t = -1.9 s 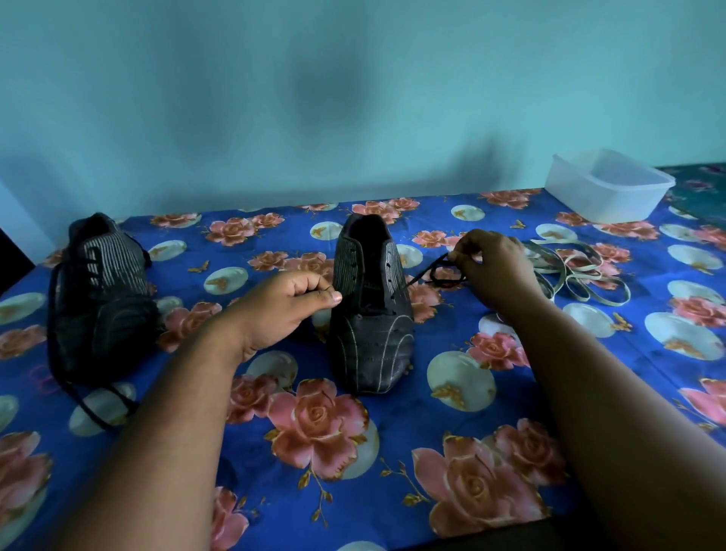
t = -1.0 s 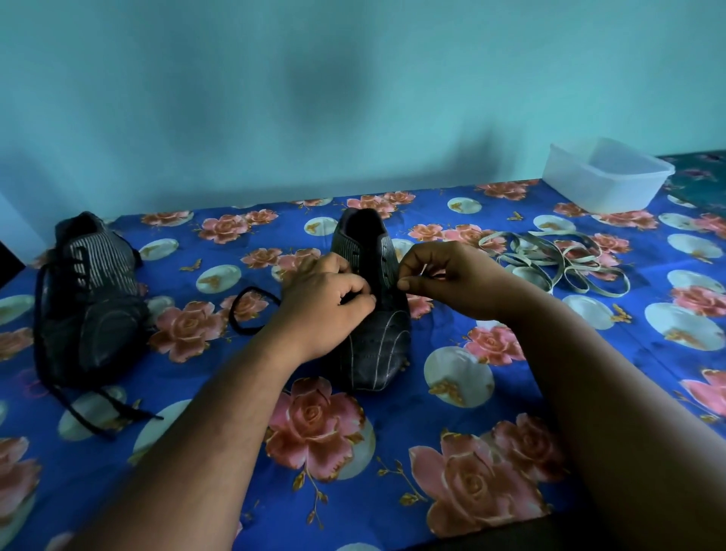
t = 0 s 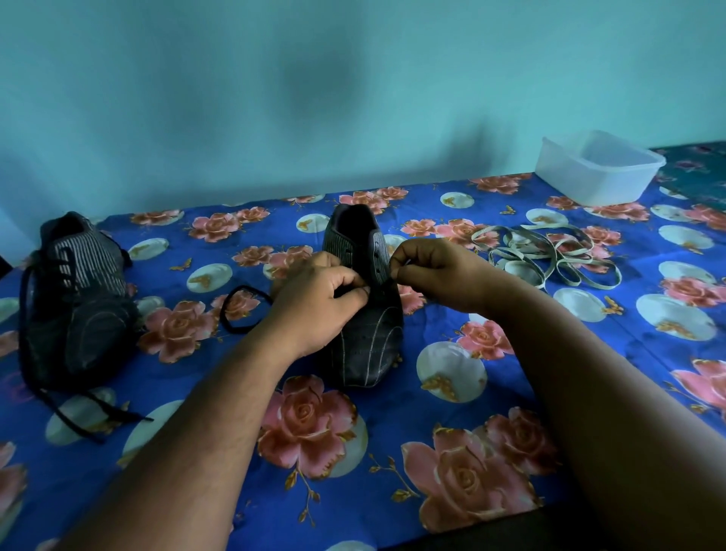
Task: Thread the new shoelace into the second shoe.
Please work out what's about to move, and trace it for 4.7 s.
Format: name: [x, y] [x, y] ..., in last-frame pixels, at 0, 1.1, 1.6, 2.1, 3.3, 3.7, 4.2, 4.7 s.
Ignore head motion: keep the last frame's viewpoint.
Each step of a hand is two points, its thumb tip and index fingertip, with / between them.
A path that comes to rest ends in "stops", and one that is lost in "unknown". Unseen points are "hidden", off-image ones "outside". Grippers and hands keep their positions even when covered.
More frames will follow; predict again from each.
black shoelace: [379, 284] [373, 287] [377, 290] [375, 290] [391, 285] [422, 280] [418, 281] [387, 280]
left hand: [371, 287]/[366, 297] [370, 285]/[365, 306] [374, 289]/[370, 292] [378, 290]/[369, 292] [351, 285]/[324, 284] [358, 282]/[325, 262] [365, 277]/[324, 259] [358, 279]/[332, 264]
right hand: [397, 273]/[397, 280] [378, 278]/[399, 297] [389, 285]/[391, 285] [388, 289]/[385, 285] [402, 276]/[407, 277] [444, 240]/[452, 246] [448, 244]/[459, 255] [368, 249]/[376, 256]

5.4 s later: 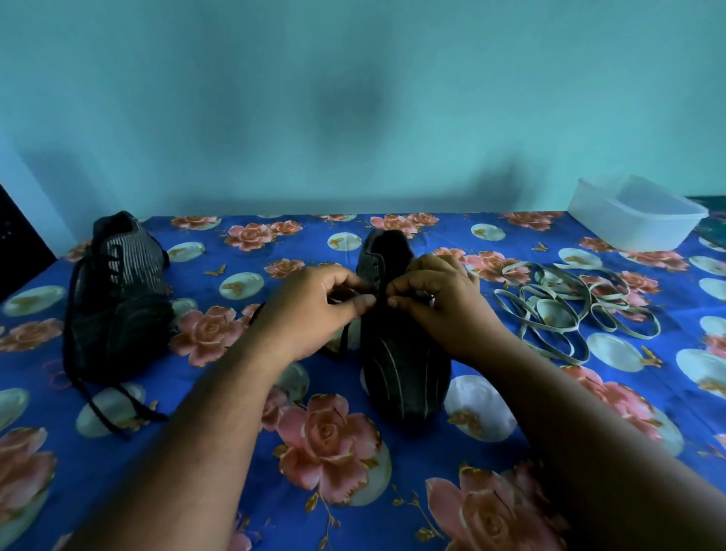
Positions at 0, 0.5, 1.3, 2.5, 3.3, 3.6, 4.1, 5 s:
black shoelace: [380, 302] [377, 303] [377, 302] [360, 293] [369, 306] [364, 295] [366, 293] [377, 300]
left hand: [381, 298]/[372, 292] [363, 289]/[370, 294] [367, 288]/[363, 278] [336, 281]/[325, 288] [358, 299]/[352, 296] [344, 295]/[336, 285] [350, 284]/[341, 283] [364, 285]/[367, 290]
right hand: [390, 299]/[385, 291] [412, 270]/[401, 255] [418, 284]/[408, 260] [427, 271]/[409, 258] [424, 268]/[427, 274] [420, 276]/[407, 253] [398, 300]/[393, 289] [396, 294]/[388, 291]

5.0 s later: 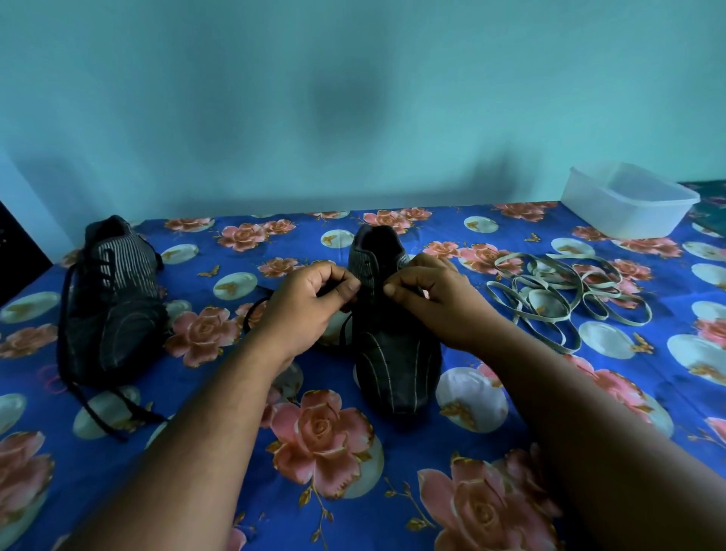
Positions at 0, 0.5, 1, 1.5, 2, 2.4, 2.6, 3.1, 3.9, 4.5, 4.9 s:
black shoelace: [368, 295] [340, 291] [313, 301] [309, 310] [366, 304] [385, 283] [391, 278] [400, 283] [408, 299] [412, 292] [439, 275]
left hand: [354, 281]/[358, 286] [316, 285]/[322, 285] [265, 293]/[270, 283] [295, 334]/[283, 327] [373, 285]/[372, 287] [385, 281]/[388, 271] [391, 275]/[389, 272] [391, 288]/[387, 283] [391, 299]/[395, 298] [402, 289]/[396, 276] [377, 311]/[354, 260]
right hand: [386, 289]/[379, 286] [401, 303]/[398, 283] [398, 298]/[403, 292] [394, 294]/[400, 294] [378, 292]/[366, 276] [396, 278]/[395, 270] [400, 270]/[398, 268] [428, 274]/[398, 262] [426, 298]/[421, 290] [427, 285]/[423, 289] [511, 239]/[503, 244]

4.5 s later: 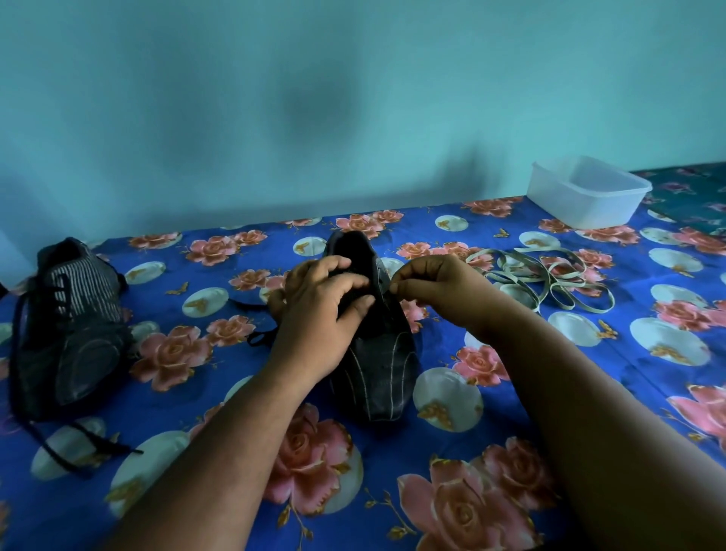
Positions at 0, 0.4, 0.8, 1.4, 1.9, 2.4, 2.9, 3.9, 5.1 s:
black shoelace: [385, 296] [412, 277] [386, 297] [390, 297] [405, 282] [395, 286] [384, 297] [380, 304] [379, 298]
left hand: [373, 294]/[367, 281] [349, 319]/[325, 268] [342, 325]/[324, 276] [343, 326]/[327, 304] [341, 329]/[326, 311] [358, 312]/[355, 309] [363, 304]/[358, 305] [376, 302]/[370, 306] [368, 296]/[361, 298]
right hand: [399, 288]/[394, 293] [478, 237]/[471, 242] [396, 292]/[399, 292] [394, 288]/[397, 283] [431, 263]/[432, 263] [400, 284]/[395, 278] [391, 295]/[389, 287] [393, 289]/[391, 299] [391, 292]/[388, 289]

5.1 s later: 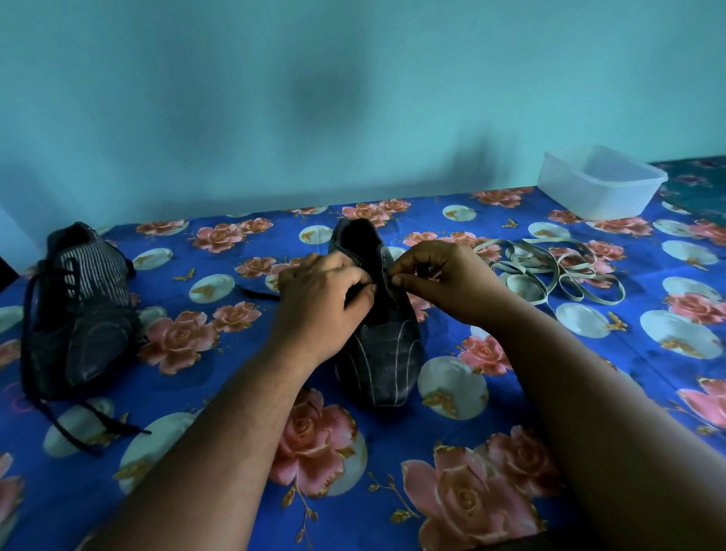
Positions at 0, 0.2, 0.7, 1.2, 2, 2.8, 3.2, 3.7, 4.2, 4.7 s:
black shoelace: [385, 286] [386, 291] [383, 289] [386, 291] [386, 289] [389, 290] [375, 301] [392, 283] [383, 286] [404, 290]
left hand: [374, 284]/[367, 286] [377, 290]/[373, 283] [377, 285]/[372, 282] [379, 287]/[376, 284] [379, 286]/[376, 282] [348, 300]/[339, 275] [320, 283]/[324, 291] [326, 288]/[324, 303] [299, 268]/[306, 286] [344, 270]/[320, 262]
right hand: [397, 280]/[394, 277] [398, 285]/[392, 279] [394, 280]/[393, 282] [395, 285]/[394, 279] [395, 278]/[395, 282] [396, 277]/[397, 284] [398, 271]/[407, 283] [409, 266]/[417, 266] [418, 257]/[439, 265] [417, 280]/[426, 275]

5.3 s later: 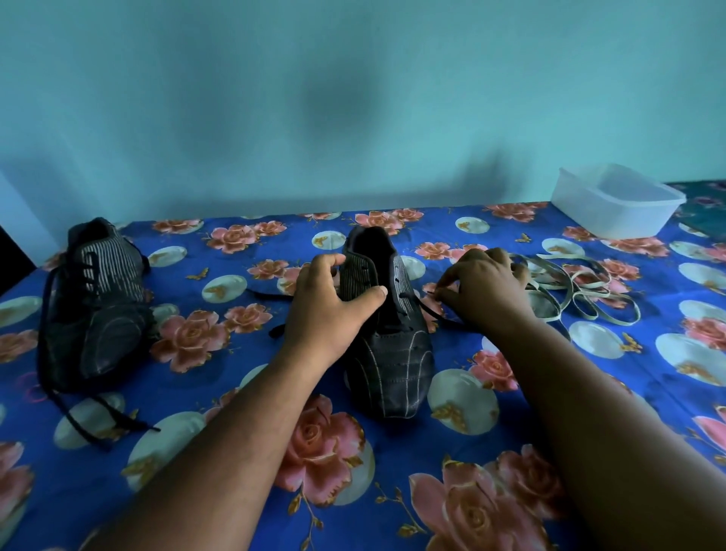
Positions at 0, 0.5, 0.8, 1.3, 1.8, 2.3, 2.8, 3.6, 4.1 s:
black shoelace: [423, 307] [395, 292] [389, 297] [375, 294] [369, 301] [331, 286] [363, 299] [361, 298] [327, 289]
left hand: [386, 287]/[345, 258] [378, 286]/[343, 247] [382, 293]/[358, 247] [367, 284]/[362, 270] [351, 284]/[355, 284] [289, 259]/[297, 266] [355, 291]/[354, 293] [349, 292]/[350, 291] [278, 273]/[272, 272]
right hand: [434, 285]/[439, 283] [393, 277]/[397, 280] [381, 290]/[390, 289] [381, 287]/[372, 283] [409, 264]/[397, 254] [404, 272]/[397, 263] stops

